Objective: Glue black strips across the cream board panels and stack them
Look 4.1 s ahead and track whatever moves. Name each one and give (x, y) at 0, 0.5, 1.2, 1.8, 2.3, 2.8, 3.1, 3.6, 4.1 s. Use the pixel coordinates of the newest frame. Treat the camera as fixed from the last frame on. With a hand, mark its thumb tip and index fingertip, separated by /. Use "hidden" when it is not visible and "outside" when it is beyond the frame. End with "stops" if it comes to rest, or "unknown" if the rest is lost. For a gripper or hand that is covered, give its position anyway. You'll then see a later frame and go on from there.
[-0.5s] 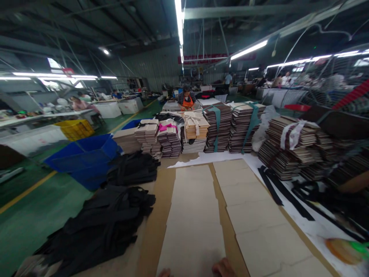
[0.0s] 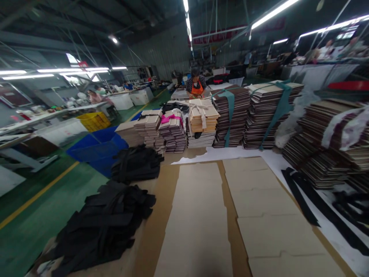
cream board panel: (199, 185) (199, 185) (199, 185) (190, 187) (190, 187) (189, 185) (189, 185) (194, 192) (194, 190)

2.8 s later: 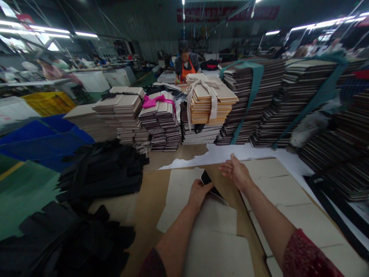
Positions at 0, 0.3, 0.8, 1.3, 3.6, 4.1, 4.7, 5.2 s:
cream board panel: (191, 212) (191, 212) (201, 224) (199, 218) (203, 218) stops
left hand: (210, 181)/(208, 180) (207, 176)/(208, 179) (169, 221)/(170, 209) (170, 225)/(172, 216) outside unknown
right hand: (224, 162)/(220, 168) (237, 190)/(234, 192) (234, 226)/(234, 217) (227, 200)/(227, 195) unknown

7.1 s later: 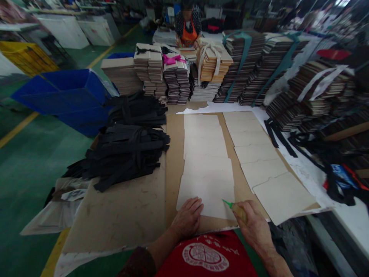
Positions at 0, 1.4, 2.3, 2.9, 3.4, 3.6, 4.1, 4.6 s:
glue bottle with green nozzle: (239, 212) (239, 207) (206, 199) (207, 195) (211, 175) (207, 172) (207, 169) (215, 166)
left hand: (196, 218)/(204, 207) (196, 219)/(202, 209) (182, 213)/(185, 202) (182, 213)/(184, 204) (187, 181)/(190, 175) stops
right hand: (238, 214)/(236, 207) (234, 207)/(238, 202) (204, 201)/(203, 195) (204, 197)/(206, 191) (208, 176)/(213, 171) (204, 173)/(207, 169) (205, 169)/(205, 165) (210, 166)/(215, 162)

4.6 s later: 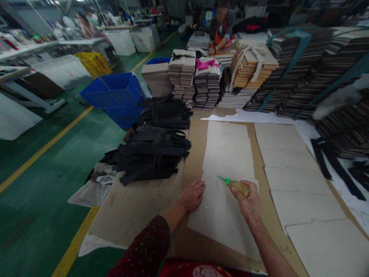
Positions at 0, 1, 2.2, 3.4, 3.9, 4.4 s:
glue bottle with green nozzle: (239, 188) (265, 204) (263, 175) (261, 165) (229, 158) (227, 156)
left hand: (203, 194)/(207, 187) (201, 193)/(207, 187) (206, 174)/(211, 170) stops
right hand: (233, 187)/(240, 182) (263, 203)/(265, 199) (258, 173)/(265, 170) (255, 164)/(260, 162) (226, 159)/(227, 155) (226, 157)/(226, 153)

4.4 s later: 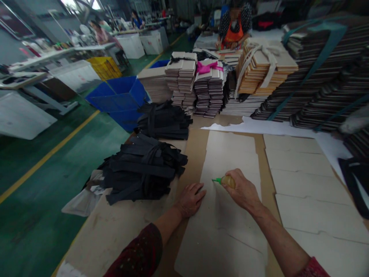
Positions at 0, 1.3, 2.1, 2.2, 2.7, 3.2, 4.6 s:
glue bottle with green nozzle: (228, 182) (245, 171) (226, 158) (229, 158) (230, 157) (274, 168) (274, 162)
left hand: (201, 200)/(207, 192) (205, 179)/(209, 175) (211, 167)/(212, 162) (210, 167)/(212, 162) (210, 167)/(212, 162) (206, 165)/(212, 161) (207, 162)/(211, 160)
right hand: (226, 183)/(226, 178) (239, 171)/(247, 167) (226, 159)/(226, 155) (227, 159)/(228, 155) (228, 156)/(231, 153) (268, 167)/(275, 163) (268, 160)/(274, 158)

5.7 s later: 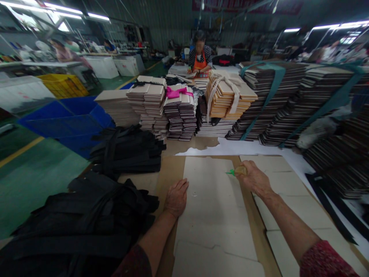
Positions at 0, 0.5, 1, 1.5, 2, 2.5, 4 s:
glue bottle with green nozzle: (240, 172) (238, 171) (241, 169) (239, 169) (232, 167) (204, 169) hidden
left hand: (184, 191)/(190, 183) (184, 191)/(190, 183) (184, 192)/(190, 184) (184, 192)/(190, 184) (184, 192)/(190, 184) (185, 193)/(190, 184) (190, 186)/(189, 183)
right hand: (237, 172)/(239, 168) (236, 171)/(238, 166) (235, 168)/(241, 164) (235, 168)/(238, 165) (225, 168)/(230, 163) (201, 170)/(203, 165) unknown

